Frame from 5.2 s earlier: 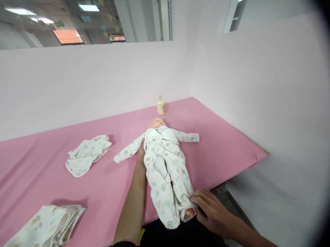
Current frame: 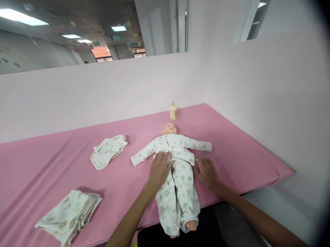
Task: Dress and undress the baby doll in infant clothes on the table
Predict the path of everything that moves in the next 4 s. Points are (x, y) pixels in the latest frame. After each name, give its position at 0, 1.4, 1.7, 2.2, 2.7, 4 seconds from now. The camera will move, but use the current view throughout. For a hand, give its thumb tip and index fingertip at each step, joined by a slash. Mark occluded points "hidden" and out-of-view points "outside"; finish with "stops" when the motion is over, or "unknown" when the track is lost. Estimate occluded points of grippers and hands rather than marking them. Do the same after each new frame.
left hand: (171, 162)/(170, 156) (162, 176)/(157, 174) (171, 177)/(176, 172) (164, 169)/(161, 161) (166, 164)/(164, 166) (171, 167)/(174, 168)
right hand: (195, 167)/(195, 166) (185, 173)/(188, 179) (187, 171)/(190, 175) (177, 160)/(175, 162) (182, 153)/(180, 156) (187, 164)/(183, 162)

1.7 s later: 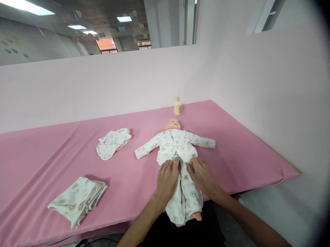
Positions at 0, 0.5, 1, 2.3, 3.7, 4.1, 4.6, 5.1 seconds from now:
white printed baby pants: (182, 188) (181, 185) (181, 185) (183, 184) (181, 172) stops
left hand: (174, 169)/(179, 165) (167, 162)/(165, 154) (169, 157)/(167, 158) (174, 160)/(177, 161) (177, 152)/(178, 144) (170, 147)/(172, 152) (168, 133)/(169, 131) (170, 131)/(172, 133)
right hand: (189, 165)/(192, 169) (181, 154)/(178, 156) (186, 148)/(183, 150) (190, 159)/(186, 156) (167, 133)/(169, 131) (170, 135)/(169, 133) (171, 130)/(172, 131) (175, 130)/(176, 133)

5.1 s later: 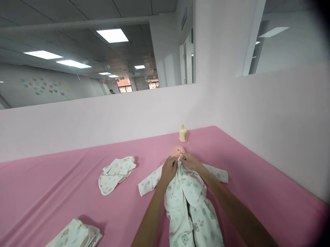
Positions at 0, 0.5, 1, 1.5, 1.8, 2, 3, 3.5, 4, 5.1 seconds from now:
white printed baby shirt: (182, 170) (181, 169) (180, 171) (183, 171) (183, 171) (183, 171) (180, 174) (179, 175) (180, 179) (183, 177)
left hand: (177, 161)/(179, 163) (171, 158)/(172, 160) (171, 159)/(172, 162) (180, 163)/(181, 164) (181, 166)/(177, 171) (180, 165)/(174, 170) (173, 170)/(172, 172) (174, 176)/(176, 171) (181, 182)/(181, 175) (171, 177)/(172, 172)

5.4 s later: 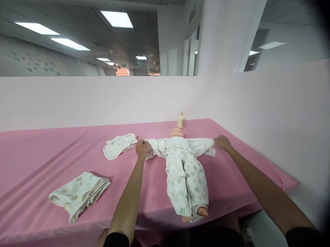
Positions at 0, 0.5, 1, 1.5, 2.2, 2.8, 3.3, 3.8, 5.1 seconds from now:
baby doll: (181, 158) (181, 158) (181, 158) (181, 158) (188, 159) (188, 160) (188, 159) (186, 161) (186, 157)
white printed baby shirt: (187, 145) (186, 147) (164, 153) (162, 152) (165, 154) (164, 156) (165, 157) (162, 159) (199, 148)
left hand: (147, 143)/(148, 144) (160, 143)/(157, 142) (155, 146)/(153, 146) (149, 149)/(149, 151) (154, 145)/(154, 153) (150, 144)/(152, 151) (146, 150)/(144, 153) (147, 149)/(145, 153) (185, 134)/(184, 136)
right hand: (214, 140)/(214, 143) (192, 137)/(191, 138) (166, 151)/(163, 146) (167, 150)/(162, 142) (172, 142)/(169, 137) (160, 150)/(157, 147) (160, 149)/(160, 144) (155, 151)/(154, 145) (214, 147)/(217, 152)

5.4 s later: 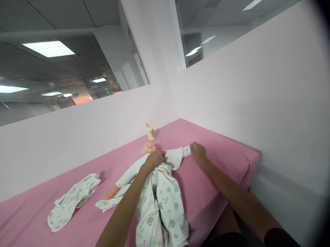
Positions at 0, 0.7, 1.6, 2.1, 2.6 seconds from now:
white printed baby shirt: (174, 157) (183, 160) (186, 158) (188, 157) (188, 161)
right hand: (193, 144)/(194, 148) (192, 143)/(195, 144) (193, 141)/(193, 145) (202, 141)/(202, 144) (195, 144)/(194, 146)

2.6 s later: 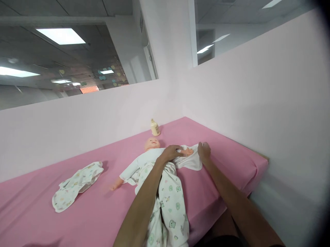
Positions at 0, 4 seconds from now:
baby doll: (158, 174) (149, 178)
white printed baby pants: (168, 202) (150, 211)
right hand: (200, 144)/(198, 146) (171, 235)/(176, 236)

